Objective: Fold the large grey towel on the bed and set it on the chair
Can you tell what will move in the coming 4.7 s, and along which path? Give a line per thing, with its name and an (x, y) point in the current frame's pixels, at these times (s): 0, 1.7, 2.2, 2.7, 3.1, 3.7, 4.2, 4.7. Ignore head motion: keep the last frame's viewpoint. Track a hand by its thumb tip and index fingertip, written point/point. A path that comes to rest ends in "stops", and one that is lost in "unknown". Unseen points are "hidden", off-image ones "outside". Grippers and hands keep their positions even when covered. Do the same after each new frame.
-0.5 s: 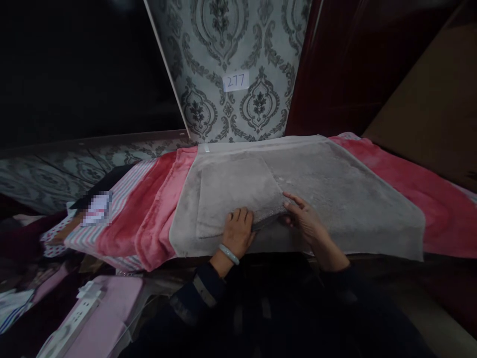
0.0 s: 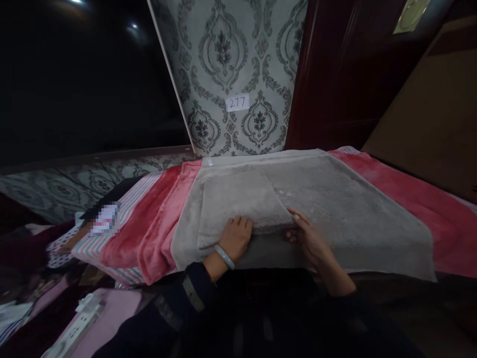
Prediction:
folded grey towel: (241, 209) (250, 195) (238, 202) (241, 207) stops
left hand: (246, 229)/(250, 227) (202, 172)/(201, 173) (211, 194)/(205, 192) (209, 201)/(205, 200) (227, 190)/(223, 179) (232, 199)/(227, 187) (232, 199)/(228, 188) (251, 195)/(248, 184)
right hand: (291, 214)/(287, 209) (296, 188)/(295, 185) (272, 196)/(272, 192) (280, 199)/(278, 191) (248, 188)/(248, 177) (241, 199)/(241, 188) (257, 193)/(260, 182) (262, 195)/(262, 185)

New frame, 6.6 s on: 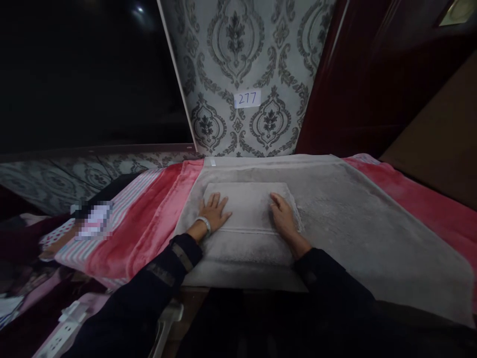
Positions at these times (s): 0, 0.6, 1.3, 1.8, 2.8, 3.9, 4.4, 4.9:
left hand: (229, 213)/(226, 198) (255, 198)/(254, 188) (221, 198)/(216, 188) (263, 224)/(260, 208) (286, 242)/(284, 222) (238, 194)/(236, 183) (227, 195)/(221, 188) (211, 205)/(206, 195)
right hand: (271, 205)/(268, 195) (261, 197)/(262, 188) (265, 194)/(264, 185) (272, 209)/(266, 196) (300, 206)/(293, 194) (262, 189)/(262, 182) (260, 197)/(262, 188) (261, 197)/(262, 189)

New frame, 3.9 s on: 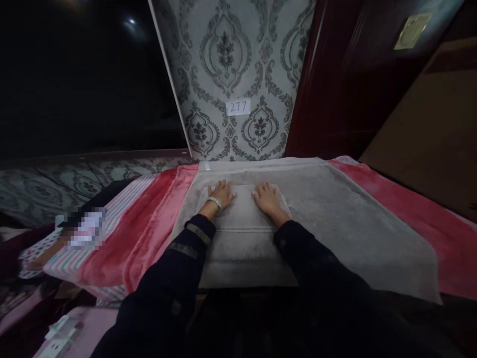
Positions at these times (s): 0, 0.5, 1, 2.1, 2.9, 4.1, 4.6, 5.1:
folded grey towel: (243, 220) (243, 220) (243, 220) (242, 220) (242, 222) (237, 223) (230, 226) (242, 126)
left hand: (233, 195)/(230, 185) (222, 197)/(216, 191) (207, 208)/(202, 198) (201, 210)/(200, 214) (203, 213)/(200, 218) (206, 221)/(202, 224) (207, 222)/(205, 223) (204, 148)/(204, 139)
right hand: (255, 190)/(255, 184) (253, 198)/(255, 190) (254, 198)/(255, 190) (281, 210)/(282, 199) (286, 209)/(285, 206) (238, 199)/(235, 187) unknown

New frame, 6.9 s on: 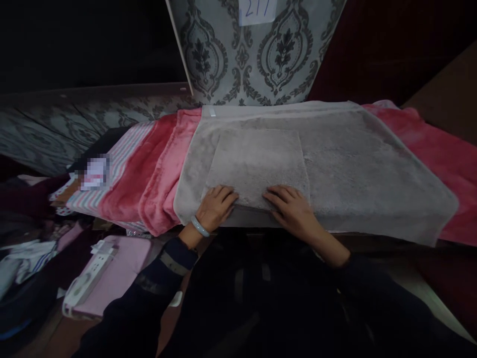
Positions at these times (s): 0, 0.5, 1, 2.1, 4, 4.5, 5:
left hand: (233, 204)/(238, 196) (226, 199)/(236, 193) (225, 204)/(232, 198) (237, 202)/(244, 184) (232, 211)/(237, 198) (220, 203)/(232, 190) (204, 158)/(205, 159)
right hand: (271, 208)/(259, 195) (281, 202)/(261, 190) (280, 208)/(263, 195) (294, 201)/(298, 182) (307, 208)/(299, 201) (308, 165)/(301, 170) (297, 153)/(293, 153)

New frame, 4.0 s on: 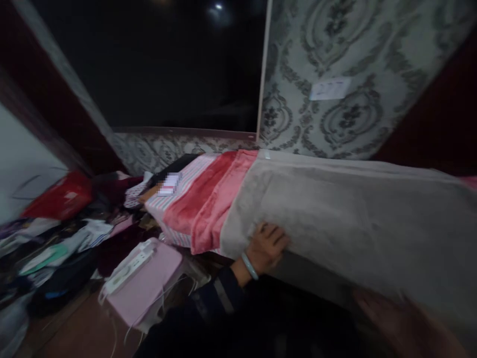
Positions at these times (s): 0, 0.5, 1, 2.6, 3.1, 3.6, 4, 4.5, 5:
folded grey towel: (332, 234) (322, 217) (316, 212) outside hidden hidden hidden hidden hidden
left hand: (282, 254)/(289, 241) (271, 240)/(286, 231) (264, 193)/(262, 193) unknown
right hand: (390, 287)/(374, 273) (388, 231)/(377, 233) (372, 213)/(364, 211) outside unknown

